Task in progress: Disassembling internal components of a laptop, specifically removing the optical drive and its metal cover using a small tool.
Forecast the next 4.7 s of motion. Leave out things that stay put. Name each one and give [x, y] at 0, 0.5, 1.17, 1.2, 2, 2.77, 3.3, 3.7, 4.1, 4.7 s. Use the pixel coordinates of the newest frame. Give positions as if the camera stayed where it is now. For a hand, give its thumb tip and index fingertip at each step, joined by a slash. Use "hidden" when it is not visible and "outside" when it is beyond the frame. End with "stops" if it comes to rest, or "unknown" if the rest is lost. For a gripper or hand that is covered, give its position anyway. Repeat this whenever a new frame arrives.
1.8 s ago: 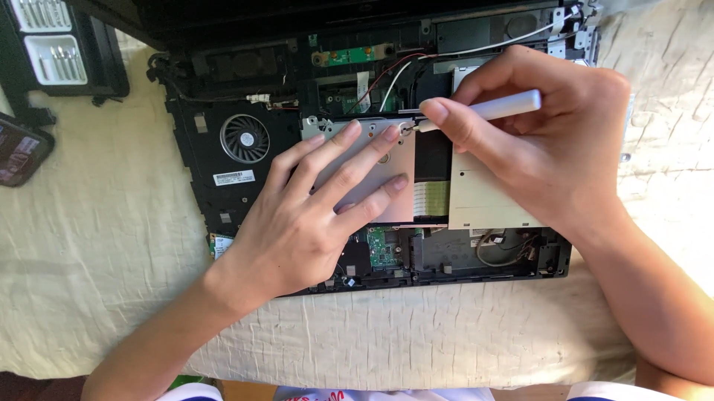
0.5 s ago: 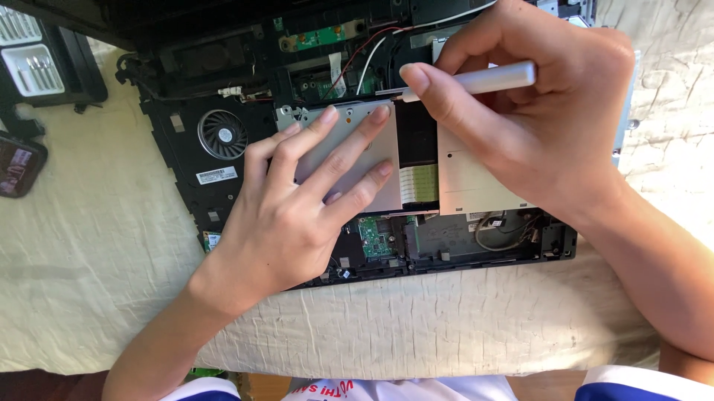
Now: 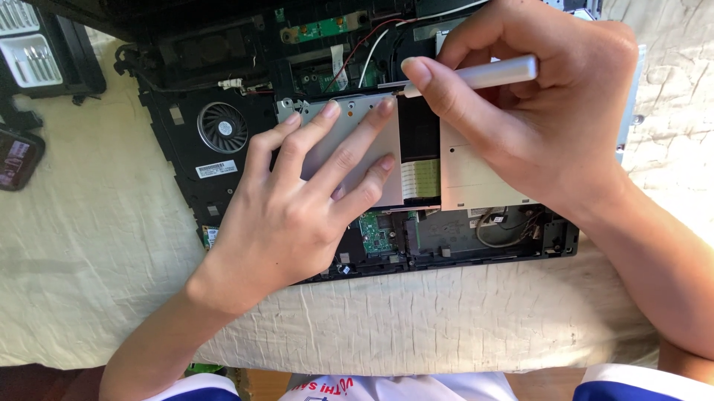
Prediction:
silver precision screwdriver: [473, 77] [467, 82] [458, 93] [458, 93] [462, 87] [463, 84] [460, 91] [455, 105] [437, 116] [393, 94]
left hand: [360, 178]/[383, 164] [341, 172]/[383, 166] [341, 173]/[389, 163] [339, 173]/[389, 162] [334, 172]/[386, 161] [335, 173]/[387, 162] [339, 174]/[384, 163] [346, 175]/[386, 164] [339, 175]/[389, 159] [347, 186]/[384, 160]
right hand: [410, 53]/[452, 82] [404, 61]/[447, 87] [396, 77]/[440, 97] [397, 75]/[440, 97] [396, 75]/[443, 90] [400, 70]/[447, 86] [401, 79]/[447, 93] [389, 103]/[442, 103] [392, 105]/[416, 104] [394, 78]/[395, 75]

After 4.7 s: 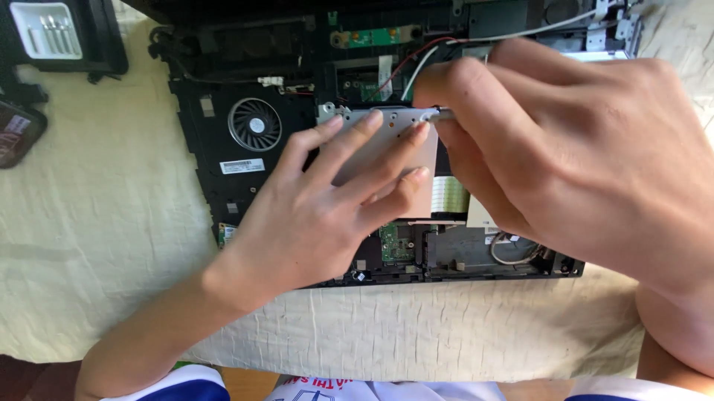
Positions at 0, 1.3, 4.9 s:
left hand: [373, 196]/[415, 175] [376, 195]/[408, 178] [423, 139]/[440, 110]
right hand: [446, 100]/[449, 97] [418, 88]/[450, 102] unknown

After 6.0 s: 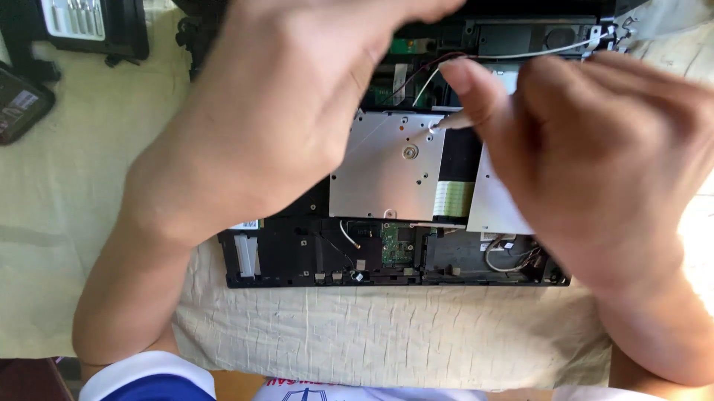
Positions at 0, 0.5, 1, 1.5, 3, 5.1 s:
silver precision screwdriver: [457, 120] [596, 114] outside [665, 108] outside [632, 208]
silver and black optical drive: [482, 169] [482, 169] [482, 169] [500, 165] outside outside
left hand: [374, 59]/[456, 31] [336, 131]/[382, 103] [353, 186]/[302, 94] [342, 192]/[297, 138] outside/[457, 398] unknown

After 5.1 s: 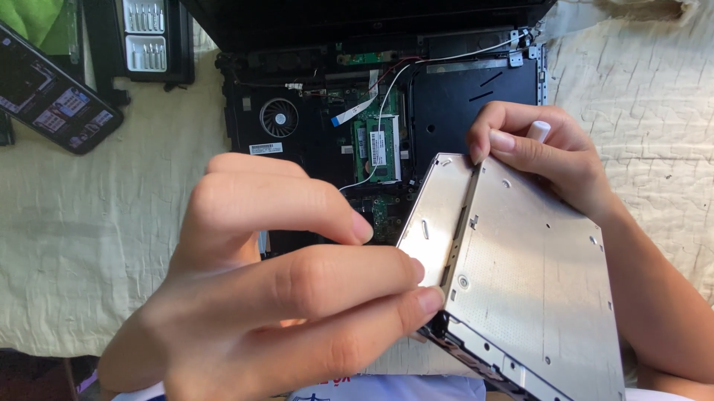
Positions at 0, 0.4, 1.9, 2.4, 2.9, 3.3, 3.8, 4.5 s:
silver precision screwdriver: [537, 134] [531, 140] [517, 231] [525, 216] [656, 83] [697, 116] [654, 133] outside
silver and black optical drive: [513, 273] [512, 283] [537, 334] [544, 324] [526, 222] [486, 121] [462, 122] [496, 16]
right hand: [493, 138]/[478, 158] [485, 146]/[473, 170] [470, 252]/[451, 287] [479, 234]/[462, 271] [581, 76]/[553, 95] [657, 62]/[652, 61] [567, 144]/[586, 42] [704, 11]/outside

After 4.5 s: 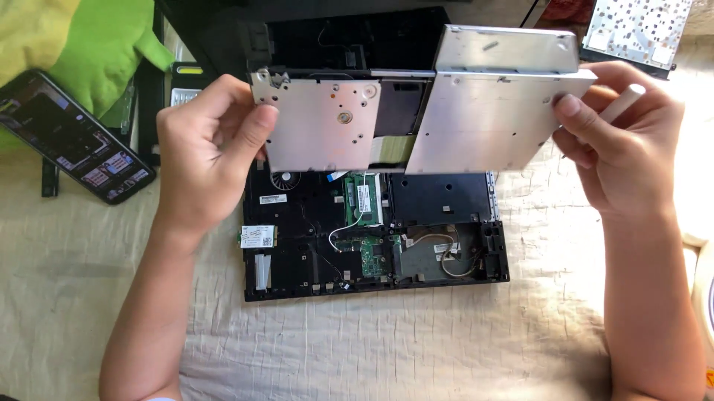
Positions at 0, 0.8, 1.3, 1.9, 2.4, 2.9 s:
silver precision screwdriver: [615, 109] [612, 186] [603, 198] [633, 187] [634, 185] [649, 185]
silver and black optical drive: [430, 106] [406, 203] [394, 238] [399, 213] [399, 196] [417, 168]
left hand: [277, 110]/[267, 126] [204, 323]/[243, 333] outside [159, 344]/[235, 321] [166, 304]/[200, 311] [195, 172]/[219, 208]
right hand: [564, 103]/[575, 86] [579, 123]/[600, 150] [555, 143]/[591, 156] [590, 111]/[618, 144] [584, 116]/[611, 144] [584, 142]/[607, 129]

